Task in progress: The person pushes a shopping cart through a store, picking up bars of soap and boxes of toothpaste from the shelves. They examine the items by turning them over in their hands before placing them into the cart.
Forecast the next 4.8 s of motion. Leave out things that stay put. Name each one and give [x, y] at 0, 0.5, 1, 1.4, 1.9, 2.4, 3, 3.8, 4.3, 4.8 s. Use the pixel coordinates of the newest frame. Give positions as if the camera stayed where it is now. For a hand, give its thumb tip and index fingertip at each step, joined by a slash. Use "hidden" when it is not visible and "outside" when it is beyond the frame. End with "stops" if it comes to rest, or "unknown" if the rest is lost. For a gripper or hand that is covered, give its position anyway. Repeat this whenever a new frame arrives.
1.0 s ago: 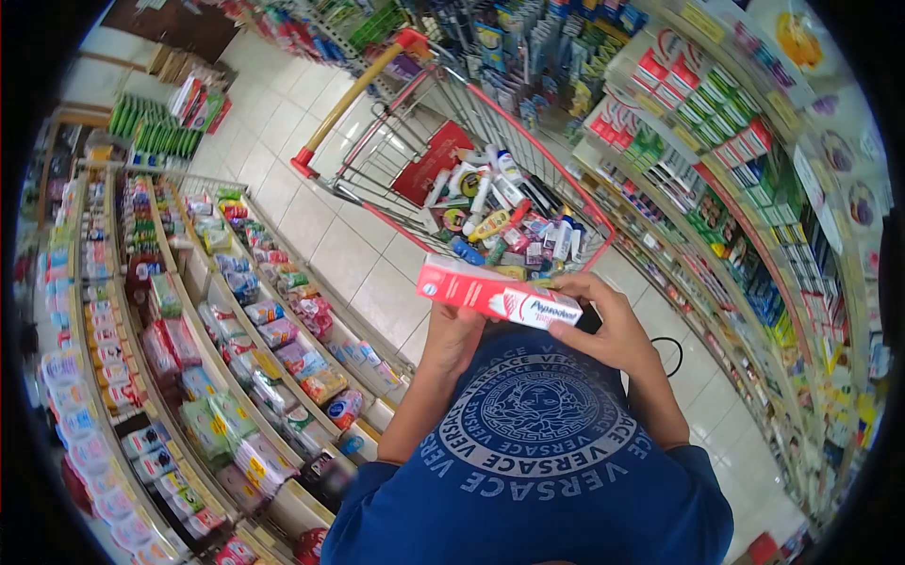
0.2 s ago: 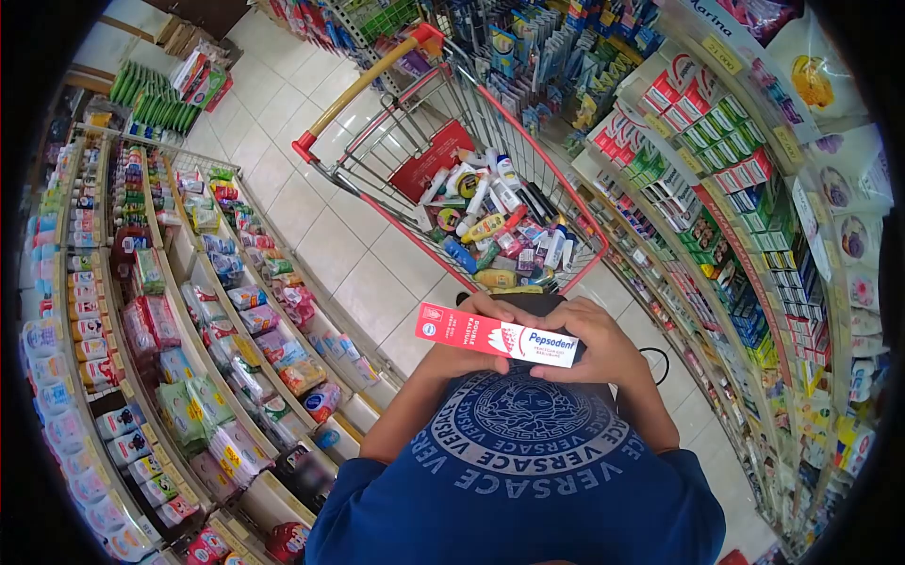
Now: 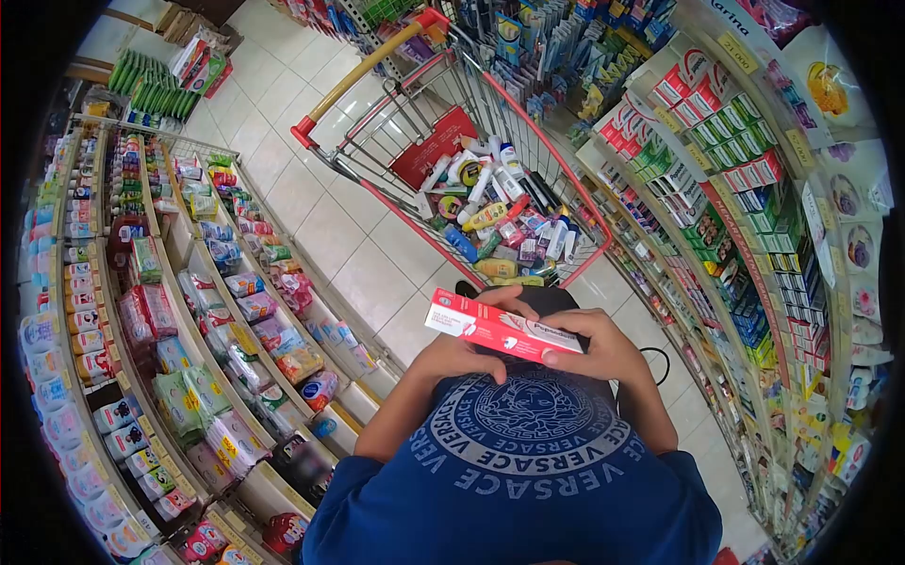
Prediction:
red and white Pepsodent toothpaste box: [503, 329] [501, 300] [492, 227] [479, 221] [457, 211] stops
red-trimmed wire shopping cart: [457, 167] [457, 167] [457, 167] [457, 167] [457, 167] [449, 175] [453, 179] [445, 181] [450, 174] [445, 171]
left hand: [510, 378]/[519, 295] [501, 313]/[509, 285] [491, 227]/[492, 231] [483, 221]/[481, 224] [502, 272]/[505, 261] [485, 287]/[489, 269] [486, 293]/[493, 268] [485, 294]/[485, 280] [483, 295]/[484, 277] [444, 204]/[427, 217]
right hand: [544, 366]/[537, 325] [568, 301]/[549, 310] [623, 347]/[629, 341] [594, 394]/[595, 392] [611, 370]/[611, 369] [620, 321]/[617, 315] [581, 282]/[582, 251] [580, 274]/[583, 262] [573, 284]/[582, 257] [575, 285]/[582, 257]

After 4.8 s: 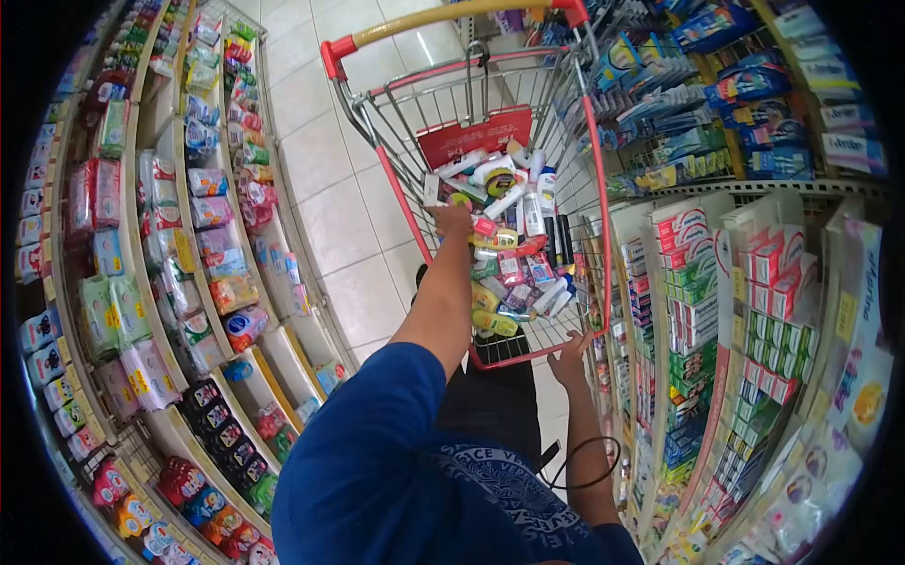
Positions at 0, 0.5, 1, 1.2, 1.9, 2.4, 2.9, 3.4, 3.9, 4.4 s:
red and white Pepsodent toothpaste box: [474, 222] [492, 232] stops
red-trimmed wire shopping cart: [488, 191] [490, 192] [494, 191] [497, 187] [496, 195] [494, 196] [497, 192] [497, 193] [501, 200] [521, 197]
green and white toothpaste box: hidden hidden hidden hidden [447, 208] [451, 267] [455, 268] [454, 274] [459, 287] [459, 287]
left hand: [458, 203]/[433, 206] [456, 203]/[442, 207] [441, 201]/[416, 201] [450, 209]/[425, 202] [453, 195]/[436, 193] [452, 247]/[446, 223] [452, 238]/[447, 219] [449, 235]/[451, 225] [438, 265]/[451, 250] [444, 276]/[449, 259]
right hand: [551, 355]/[571, 333] [551, 353]/[572, 331] [550, 355]/[570, 335] [552, 353]/[571, 335] [554, 352]/[574, 334] [553, 352]/[574, 334] [552, 353]/[574, 333] [552, 353]/[574, 332] [551, 354]/[573, 332] [575, 366]/[579, 347]

